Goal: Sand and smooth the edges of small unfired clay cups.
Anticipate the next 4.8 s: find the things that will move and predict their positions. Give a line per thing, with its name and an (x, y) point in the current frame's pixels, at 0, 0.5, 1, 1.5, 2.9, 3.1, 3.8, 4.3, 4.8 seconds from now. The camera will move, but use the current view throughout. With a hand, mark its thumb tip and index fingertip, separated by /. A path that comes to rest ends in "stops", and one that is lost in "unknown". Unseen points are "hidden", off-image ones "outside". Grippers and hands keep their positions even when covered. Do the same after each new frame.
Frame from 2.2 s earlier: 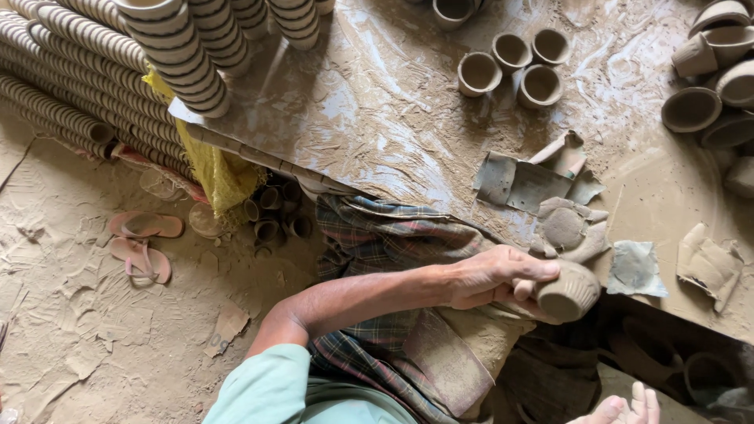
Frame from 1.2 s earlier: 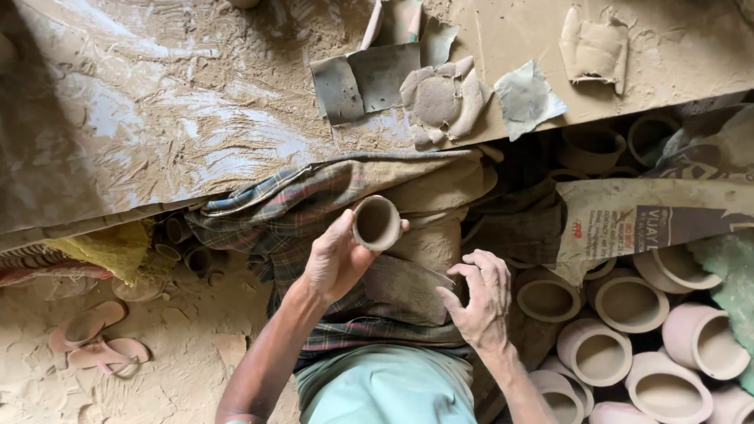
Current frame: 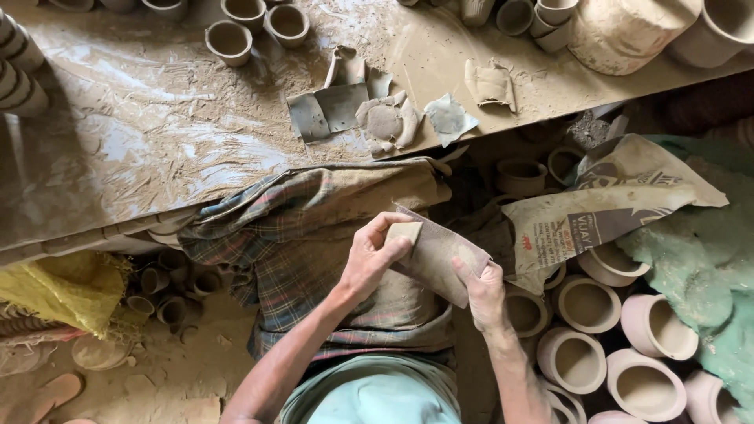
small ribbed clay cup: (402, 239) (415, 203) (378, 191) (283, 113) (235, 94) (235, 94) (235, 94) (247, 127) (323, 102)
purple sandpaper sheet: (439, 256) (499, 219) (514, 174) (473, 172) (447, 169) (449, 159) (478, 160) (480, 211) (480, 209)
left hand: (405, 238)/(410, 224) (418, 231)/(402, 196) (379, 234)/(357, 201) (273, 147)/(264, 111) (405, 145)/(405, 152) (401, 145)/(400, 152) (419, 174)/(420, 154) (270, 149)/(251, 117) (325, 115)/(338, 108)
right hand: (457, 261)/(450, 253) (515, 243)/(521, 220) (538, 186)/(534, 171) (506, 173)/(499, 165) (483, 165)/(474, 145) (516, 153)/(484, 144) (536, 145)/(525, 140) (497, 153)/(485, 147) (494, 159)/(481, 151)

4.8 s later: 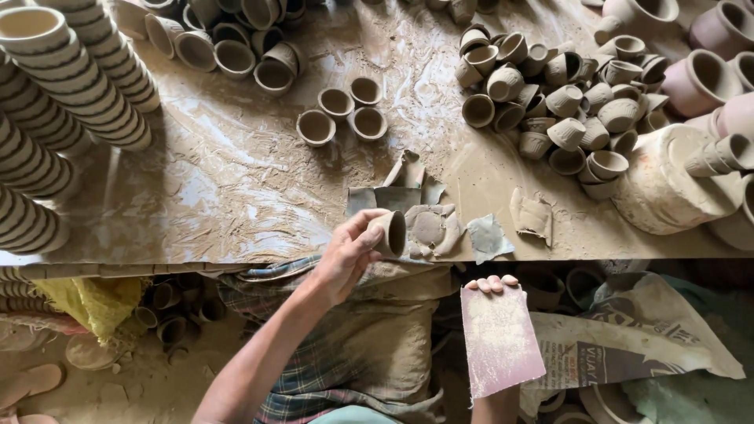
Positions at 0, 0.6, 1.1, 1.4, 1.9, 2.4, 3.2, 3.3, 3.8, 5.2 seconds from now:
small ribbed clay cup: (388, 233) (451, 280) (506, 293) (535, 289) (464, 314) (469, 320) (466, 316) (466, 315) (475, 322) (350, 218)
purple sandpaper sheet: (500, 338) (488, 325) (518, 351) (522, 349) (509, 333) (493, 324) (486, 313) (485, 310) (530, 315) (510, 283)
left hand: (380, 228)/(391, 217) (450, 303)/(454, 264) (514, 290)/(497, 236) (541, 272)/(538, 229) (459, 300)/(469, 305) (468, 312)/(471, 302) (471, 326)/(463, 293) (470, 326)/(461, 292) (461, 344)/(458, 297) (465, 308)/(463, 285)
right hand: (523, 293)/(512, 283) (520, 283)/(508, 277) (552, 312)/(538, 303) (548, 310)/(535, 298) (554, 305)/(544, 292) (545, 304)/(524, 271) (525, 310)/(475, 282) (530, 314)/(481, 285) (571, 299)/(556, 292) (580, 298)/(543, 254)

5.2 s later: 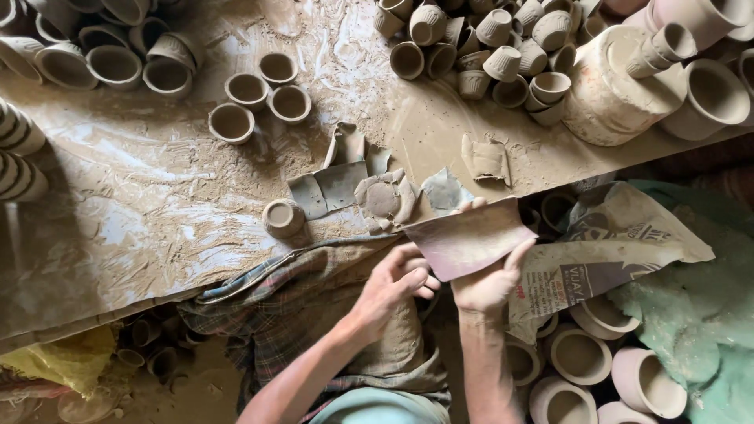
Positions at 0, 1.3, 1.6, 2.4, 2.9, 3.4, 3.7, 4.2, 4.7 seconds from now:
purple sandpaper sheet: (469, 239) (437, 236) (442, 235) (435, 235) (415, 226) (420, 224) (420, 226) (421, 248) (414, 252)
left hand: (429, 275)/(425, 250) (409, 245)/(411, 229) (421, 252)/(428, 226) (400, 253)/(416, 228) (398, 235)/(401, 218) (406, 244)/(404, 215) (410, 255)/(413, 237) (392, 244)/(387, 228) (396, 254)/(388, 217)
right hand: (538, 239)/(497, 203) (477, 234)/(440, 218) (459, 233)/(453, 216) (449, 230)/(449, 226) (461, 250)/(438, 227) (450, 251)/(432, 227) (438, 232)/(436, 246) (469, 239)/(403, 223) (449, 249)/(393, 231)

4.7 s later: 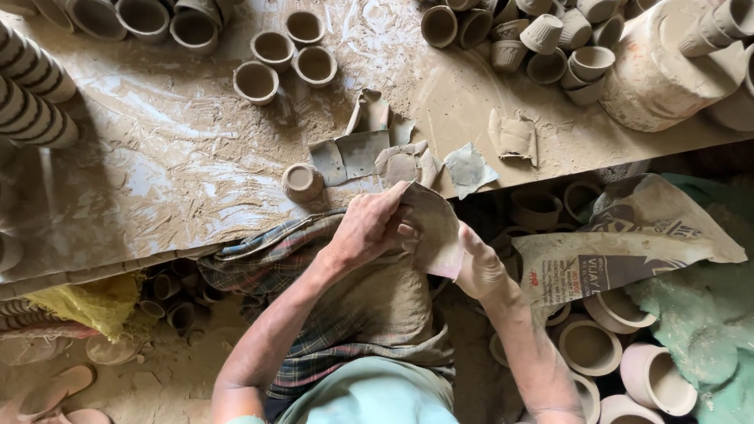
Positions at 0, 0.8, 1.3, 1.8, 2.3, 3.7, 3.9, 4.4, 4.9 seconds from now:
purple sandpaper sheet: (432, 230) (428, 217) (435, 228) (473, 237) (469, 263) (431, 217) (453, 235) (431, 242) (445, 245)
left hand: (414, 232)/(408, 193) (410, 204)/(408, 192) (424, 221)/(430, 186) (433, 234)/(432, 226) (452, 242)/(437, 219) (435, 223)/(431, 216) (429, 227)/(422, 216) (436, 230)/(418, 227) (422, 226)/(428, 208)
right hand: (470, 228)/(412, 208) (456, 231)/(405, 215) (433, 234)/(419, 226) (471, 222)/(432, 209) (402, 248)/(407, 239) (459, 229)/(436, 213) (448, 255)/(415, 211) (441, 245)/(419, 237) (444, 207)/(425, 199)

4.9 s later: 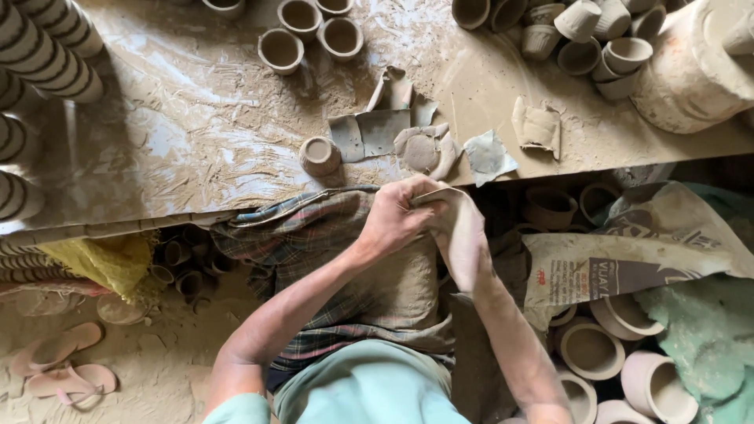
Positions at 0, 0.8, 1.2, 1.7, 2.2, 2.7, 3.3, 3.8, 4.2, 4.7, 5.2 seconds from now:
purple sandpaper sheet: (459, 232) (444, 213) (448, 239) (444, 238) (446, 225) (434, 243) (427, 241) (426, 254) (447, 234) (427, 225) (429, 220)
left hand: (437, 210)/(445, 192) (443, 222)/(441, 202) (437, 215)/(444, 199) (440, 222)/(433, 210) (435, 219)/(445, 183) (443, 218)/(446, 207) (443, 216)/(456, 203) (433, 218)/(437, 187) (428, 205)/(424, 189) stops
right hand: (461, 193)/(442, 184) (436, 220)/(427, 210) (487, 201)/(432, 188) (443, 229)/(426, 207) (460, 222)/(449, 194) (476, 221)/(428, 206) (433, 231)/(422, 225) (447, 211)/(422, 209) (478, 207)/(434, 188) (445, 231)/(429, 205) (432, 223)/(426, 208)

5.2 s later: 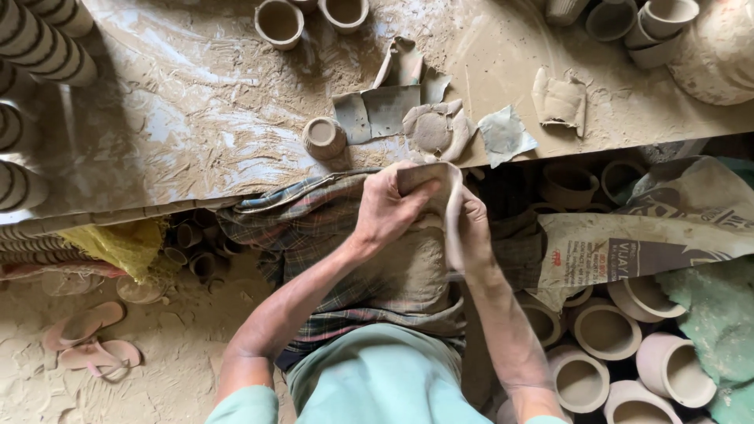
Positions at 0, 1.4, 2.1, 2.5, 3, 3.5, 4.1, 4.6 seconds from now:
purple sandpaper sheet: (442, 203) (470, 179) (440, 182) (431, 166) (450, 169) (443, 200) (449, 189) (445, 189)
left hand: (437, 187)/(434, 173) (437, 205)/(438, 187) (430, 188)/(436, 180) (434, 178)/(434, 185) (436, 174)/(443, 161) (429, 192)/(446, 181) (419, 189)/(436, 169) (427, 196)/(435, 183)
right hand: (445, 206)/(439, 189) (457, 186)/(448, 197) (450, 194)/(453, 188) (446, 192)/(444, 182) (465, 189)/(465, 179) (469, 189)/(456, 178) (462, 182)/(455, 170) (449, 179)/(446, 160)

